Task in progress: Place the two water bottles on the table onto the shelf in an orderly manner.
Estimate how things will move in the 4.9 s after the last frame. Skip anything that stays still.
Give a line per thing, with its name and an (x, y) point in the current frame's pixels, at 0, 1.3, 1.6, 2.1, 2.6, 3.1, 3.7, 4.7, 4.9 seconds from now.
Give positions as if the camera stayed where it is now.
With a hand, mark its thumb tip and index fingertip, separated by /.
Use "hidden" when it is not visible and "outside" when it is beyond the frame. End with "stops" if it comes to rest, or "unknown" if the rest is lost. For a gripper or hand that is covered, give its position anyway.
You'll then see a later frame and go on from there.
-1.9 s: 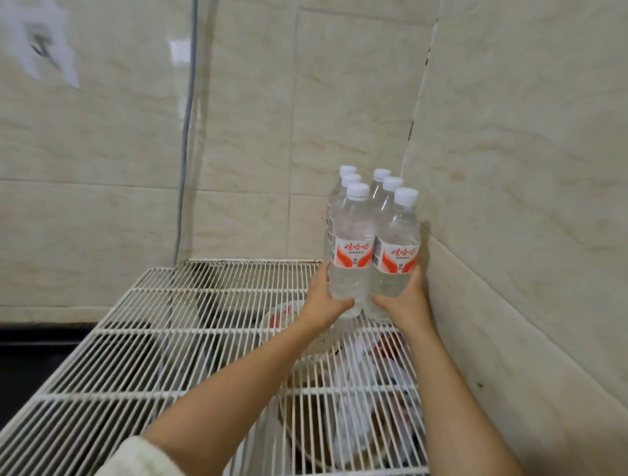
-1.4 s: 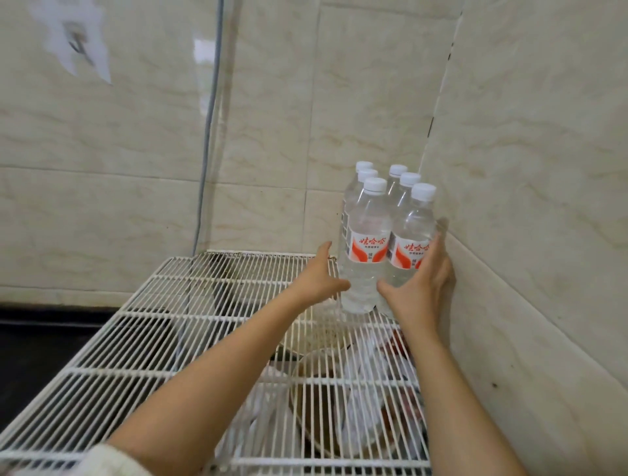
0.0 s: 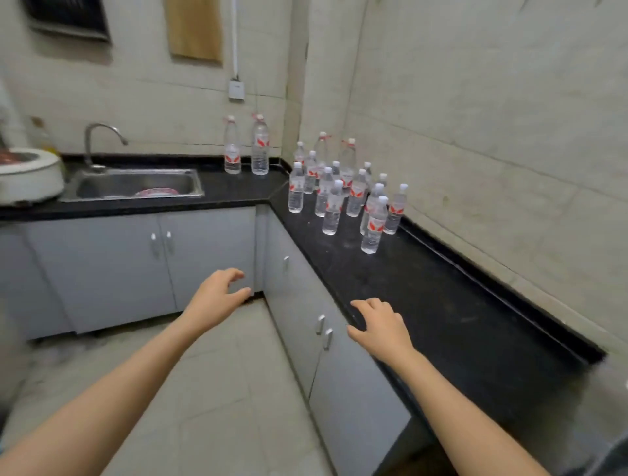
small water bottle with red and white label: (310, 173) (310, 173) (310, 173) (310, 173) (310, 173) (310, 173) (306, 175) (285, 177) (283, 183)
left hand: (248, 287)/(244, 272) (154, 200)/(152, 197) (150, 175)/(151, 172) (195, 187)/(197, 187) (234, 170)/(235, 169) (257, 178)/(257, 179) (308, 170)/(303, 165) (284, 169)/(288, 169) (280, 174)/(288, 174)
right hand: (346, 322)/(351, 296) (225, 201)/(229, 193) (220, 184)/(227, 177) (252, 196)/(262, 191) (272, 186)/(285, 172) (285, 181)/(305, 174) (291, 182)/(302, 169) (285, 178)/(303, 174) (279, 182)/(295, 174)

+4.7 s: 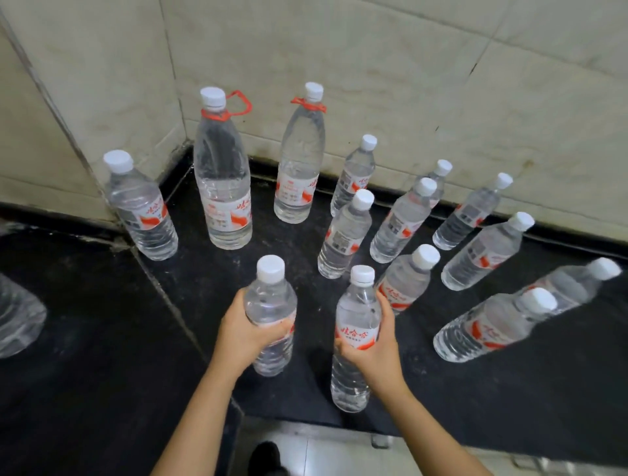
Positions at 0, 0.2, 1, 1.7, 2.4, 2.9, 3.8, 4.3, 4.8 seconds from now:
small water bottle with red and white label: (271, 316) (319, 355) outside outside outside outside outside outside outside
small water bottle with red and white label: (355, 339) (394, 382) outside outside outside outside outside outside outside
left hand: (300, 323)/(274, 293) (343, 367)/(323, 324) outside outside outside outside outside outside outside
right hand: (334, 345)/(364, 291) (369, 390)/(408, 337) outside outside outside outside outside outside outside

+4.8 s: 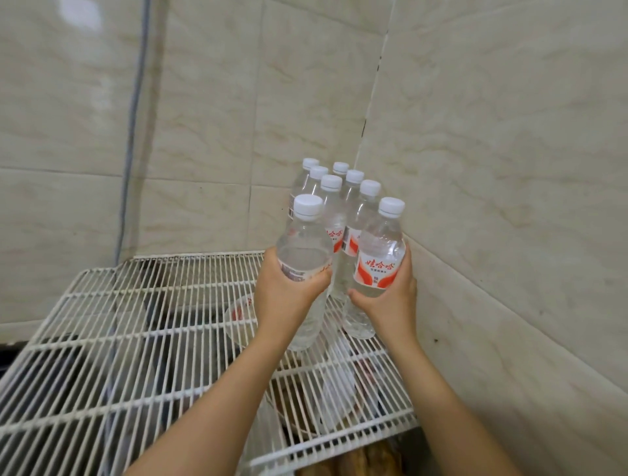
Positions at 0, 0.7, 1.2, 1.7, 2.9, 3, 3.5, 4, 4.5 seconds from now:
small water bottle with red and white label: (303, 272) (310, 273) (340, 264) (338, 263) (338, 260) (341, 260) (342, 255) (342, 255) hidden
left hand: (337, 268)/(300, 243) (339, 289)/(305, 246) (339, 319)/(327, 270) (338, 318)/(320, 267) (328, 314)/(308, 274) (327, 317)/(308, 273) (268, 288)/(251, 260) outside unknown
right hand: (339, 290)/(398, 240) (297, 193)/(322, 192) (351, 208)/(336, 202) (349, 204)/(329, 196) (343, 205)/(336, 187) (345, 205)/(339, 187) (317, 291)/(314, 267) outside unknown

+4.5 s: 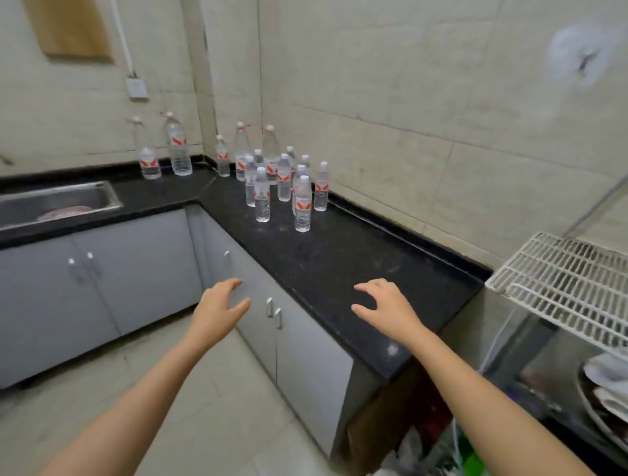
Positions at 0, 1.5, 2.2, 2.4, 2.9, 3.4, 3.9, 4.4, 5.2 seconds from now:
small water bottle with red and white label: (223, 157) (223, 157) (223, 157) (223, 157) (223, 157) (223, 157) (222, 159) (216, 167) (202, 171)
small water bottle with red and white label: (251, 182) (251, 182) (251, 182) (251, 182) (251, 182) (251, 182) (257, 174) (247, 175) (235, 176)
left hand: (247, 300)/(239, 280) (106, 225)/(100, 217) (128, 191)/(127, 184) (145, 199)/(146, 196) (179, 176)/(181, 174) (205, 166)/(205, 163) (222, 159)/(218, 152) (215, 165)/(216, 161) (204, 167)/(205, 167)
right hand: (350, 302)/(351, 281) (182, 212)/(184, 204) (175, 186)/(182, 182) (187, 192)/(194, 188) (223, 177)/(235, 173) (250, 176)/(266, 175) (248, 172)/(262, 173) (239, 170)/(252, 173) (224, 172)/(239, 169)

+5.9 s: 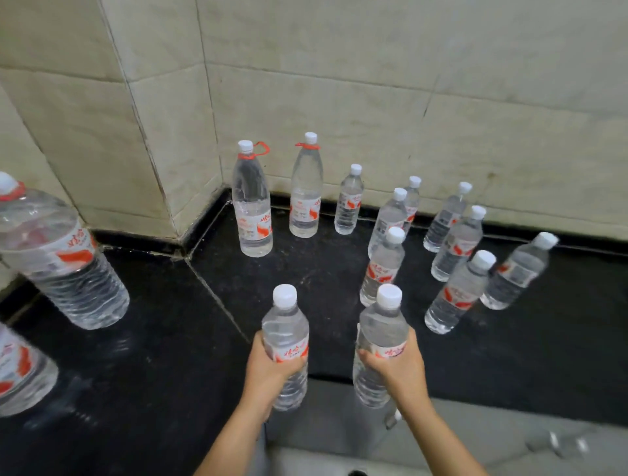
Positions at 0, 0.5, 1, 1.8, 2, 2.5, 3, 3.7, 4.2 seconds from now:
small water bottle with red and white label: (286, 346) (438, 415) outside outside outside outside outside outside outside
small water bottle with red and white label: (381, 345) outside outside outside outside outside outside outside outside
left hand: (306, 362)/(283, 335) (458, 441)/(430, 387) outside outside outside outside outside outside outside
right hand: (357, 352)/(385, 323) (534, 473)/(583, 450) outside outside outside outside outside outside outside

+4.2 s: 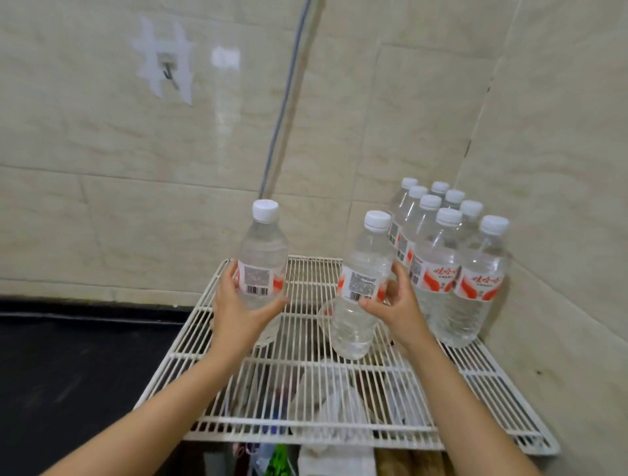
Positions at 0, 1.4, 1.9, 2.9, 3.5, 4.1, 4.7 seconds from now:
small water bottle with red and white label: (261, 275) (306, 215) (337, 213) (340, 218) stops
small water bottle with red and white label: (363, 285) (366, 236) (367, 230) (370, 228) stops
left hand: (293, 295)/(245, 259) (310, 231)/(296, 198) (341, 228)/(334, 205) (341, 259)/(329, 241) (315, 265)/(300, 245) (214, 310)/(207, 281) outside
right hand: (351, 302)/(378, 257) (348, 236)/(380, 227) (351, 242)/(385, 230) (354, 269)/(384, 257) (353, 286)/(357, 257) (284, 334)/(294, 304) outside

